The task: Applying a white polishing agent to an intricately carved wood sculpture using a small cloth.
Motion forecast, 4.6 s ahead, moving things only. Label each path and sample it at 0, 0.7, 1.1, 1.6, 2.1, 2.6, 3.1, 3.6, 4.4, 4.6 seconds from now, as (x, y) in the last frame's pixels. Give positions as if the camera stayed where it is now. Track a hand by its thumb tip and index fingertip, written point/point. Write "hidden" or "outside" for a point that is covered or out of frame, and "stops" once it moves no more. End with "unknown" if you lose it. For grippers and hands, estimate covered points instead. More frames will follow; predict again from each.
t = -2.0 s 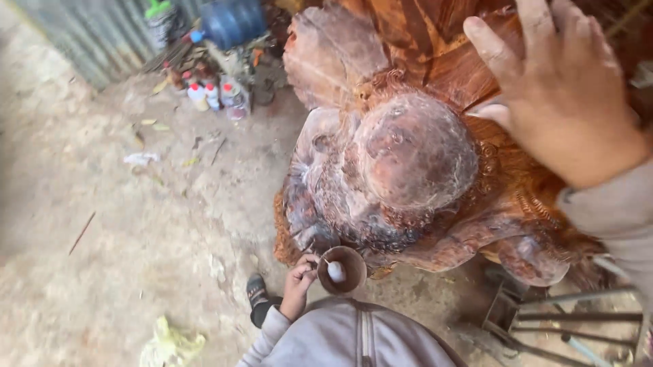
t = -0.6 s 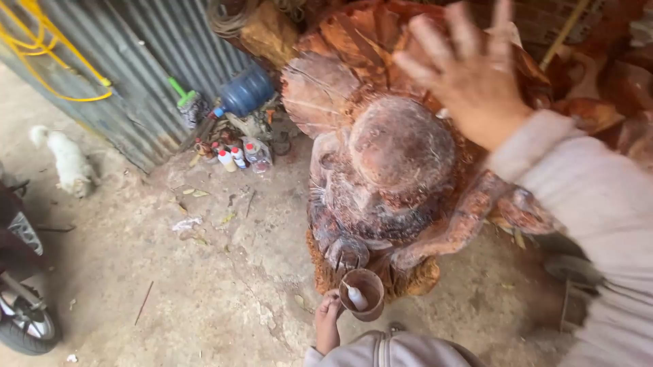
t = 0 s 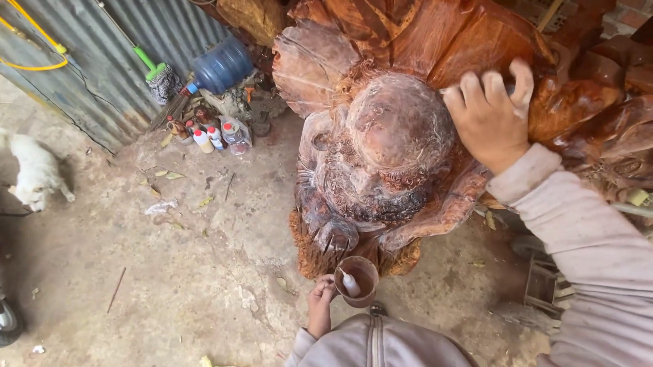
brown plastic mug with a small squeeze bottle: (356, 280) (340, 289) (329, 291) (325, 291) (338, 299) (340, 297) stops
small folded pale cloth: (449, 92) (429, 64) (432, 60) (470, 88) (515, 48) (508, 42) (465, 77) (464, 87) (514, 45) (470, 78)
left hand: (335, 284)/(334, 293) (319, 293)/(319, 302) (309, 297)/(308, 309) (303, 297)/(306, 306) (316, 298)/(317, 305) (317, 298)/(318, 307) (318, 296)/(322, 300) stops
right hand: (476, 86)/(464, 96) (412, 68)/(452, 72) (413, 56)/(454, 64) (456, 114)/(461, 92) (439, 80)/(493, 47) (446, 91)/(483, 58) (437, 108)/(453, 72) (443, 120)/(457, 86) (456, 92)/(498, 57) (443, 115)/(460, 80)

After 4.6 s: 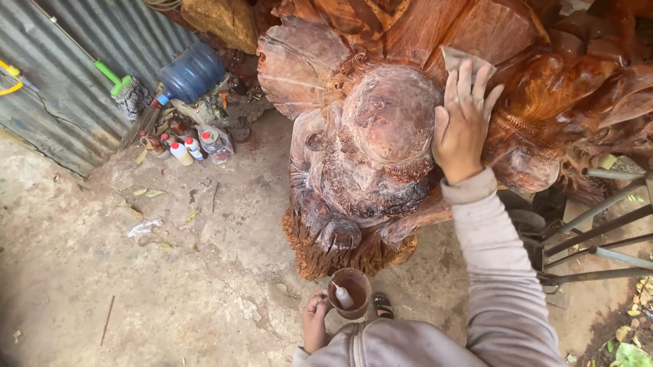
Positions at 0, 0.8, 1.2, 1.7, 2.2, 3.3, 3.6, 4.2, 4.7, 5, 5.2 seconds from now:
brown plastic mug with a small squeeze bottle: (349, 292) (345, 297) (343, 299) (358, 300) (392, 301) (397, 298) (378, 282) (392, 284) (370, 271) (357, 271) (361, 264)
small folded pale cloth: (466, 64) (491, 25) (460, 88) (375, 247) (372, 264) (346, 280) (318, 304) (367, 123) (432, 31) (438, 34) (442, 24)
left hand: (327, 298)/(331, 301) (324, 302)/(328, 306) (321, 307)/(323, 316) (332, 304)/(332, 321) (352, 277)/(356, 296) (336, 277)/(346, 279) (305, 303)/(311, 296) (361, 125)/(357, 121) (433, 35)/(423, 25) (439, 36)/(414, 29) (442, 24)/(429, 18)
right hand: (442, 104)/(456, 68) (461, 71)/(469, 31) (465, 123)/(460, 98) (384, 245)/(380, 234) (376, 272)/(368, 260) (380, 278)/(365, 296) (365, 266)/(358, 283) (383, 267)/(370, 272) (369, 251)/(356, 256) (361, 251)/(354, 255) (365, 244)/(348, 248)

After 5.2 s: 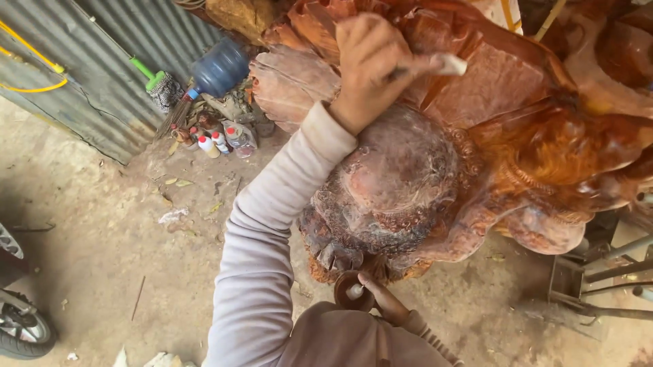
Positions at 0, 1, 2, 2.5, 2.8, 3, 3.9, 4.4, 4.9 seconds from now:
brown plastic mug with a small squeeze bottle: (354, 292) hidden (350, 288) (347, 287) (337, 287) (342, 287) (385, 292) (382, 295) (383, 285)
small folded pale cloth: (439, 66) (244, 270) (304, 103) (410, 84) (447, 60) (422, 98) (421, 96) (416, 98) (433, 93)
left hand: (439, 66)/(424, 59) (248, 267)/(239, 269) (317, 101)/(304, 92) (420, 80)/(418, 73) (451, 48)/(449, 46) (429, 89)/(424, 86) (426, 79)/(417, 100) (425, 89)/(415, 97) (437, 79)/(437, 84)

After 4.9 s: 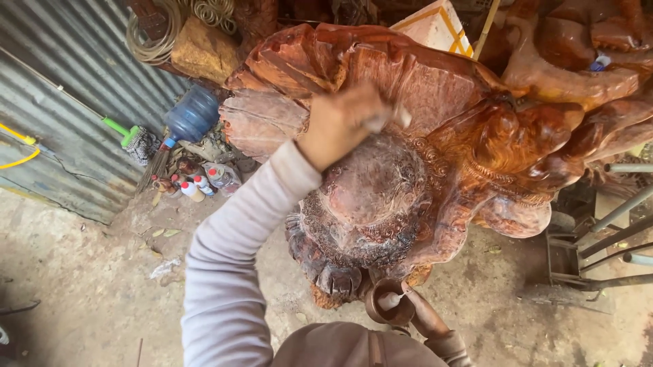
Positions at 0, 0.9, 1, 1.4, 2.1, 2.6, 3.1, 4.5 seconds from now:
brown plastic mug with a small squeeze bottle: (390, 302) (403, 303) (407, 306) (410, 303) (403, 302) (395, 299) (398, 299) (403, 306)
small folded pale cloth: (390, 118) (391, 117) (367, 123) (371, 126) (352, 121) (361, 72) (368, 66) (374, 110)
left hand: (390, 105)/(391, 109) (389, 100)/(389, 105) (368, 109)/(365, 119) (363, 115)/(369, 119) (353, 121)/(352, 117) (357, 72)/(350, 70) (366, 65)/(361, 65) (371, 92)/(368, 90)
right hand: (403, 283)/(383, 282) (417, 284)/(398, 280) (420, 287)/(402, 283) (425, 284)/(407, 281) (418, 283)/(399, 282) (411, 279)/(392, 278) (412, 280)/(393, 278) (417, 323)/(401, 317)

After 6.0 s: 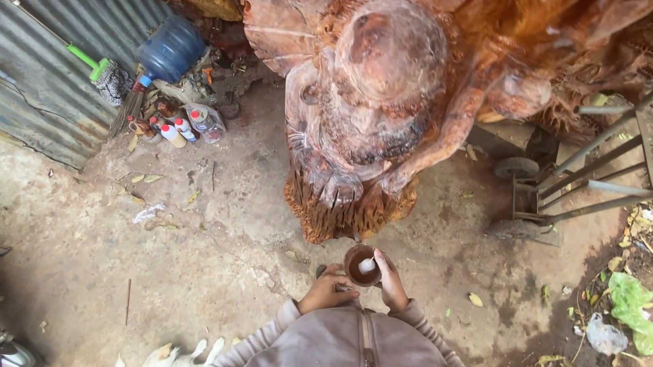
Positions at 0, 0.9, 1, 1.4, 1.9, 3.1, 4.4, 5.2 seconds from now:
brown plastic mug with a small squeeze bottle: (364, 265) (338, 328) (325, 324) (248, 283) (229, 251) (255, 151) (245, 152) (245, 163)
small folded pale cloth: (345, 286) (322, 324) (308, 323) (230, 298) (214, 263) (396, 13) outside outside
left hand: (358, 295)/(356, 293) (331, 322)/(329, 320) (315, 320)/(312, 320) (239, 292)/(237, 297) (218, 261)/(222, 258) (240, 153)/(239, 156) (234, 153)/(232, 156) (236, 161)/(234, 166)
right hand: (378, 250)/(370, 247) (330, 305)/(321, 302) (314, 301)/(304, 296) (253, 258)/(248, 254) (209, 270)/(201, 252) (369, 40)/(384, 21) outside outside

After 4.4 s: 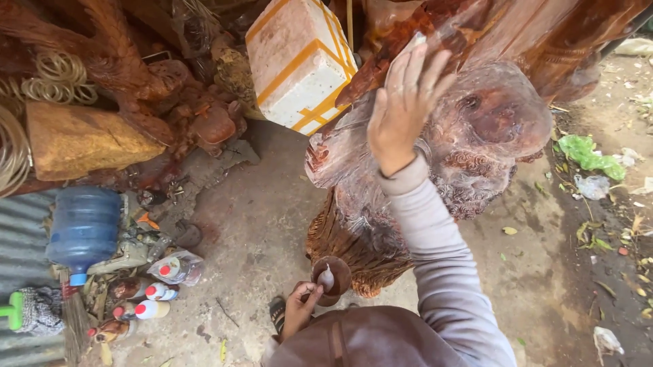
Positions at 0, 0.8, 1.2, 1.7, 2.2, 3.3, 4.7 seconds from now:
brown plastic mug with a small squeeze bottle: (331, 278) (340, 289) (336, 291) (337, 287) (345, 282) (341, 288) (347, 286)
small folded pale cloth: (416, 44) (419, 63) (422, 76) (466, 52) (478, 64) (480, 32) (492, 34)
left hand: (322, 288)/(322, 292) (332, 294)/(331, 300) (328, 299)/(328, 303) (327, 297)/(326, 302) (337, 292)/(335, 296) (331, 297)/(331, 301) (338, 297)/(338, 300)
right hand: (392, 84)/(419, 43) (397, 93)/(425, 56) (405, 99)/(434, 66) (435, 78)/(467, 47) (455, 103)/(479, 70) (449, 70)/(480, 30) (473, 32)/(510, 5)

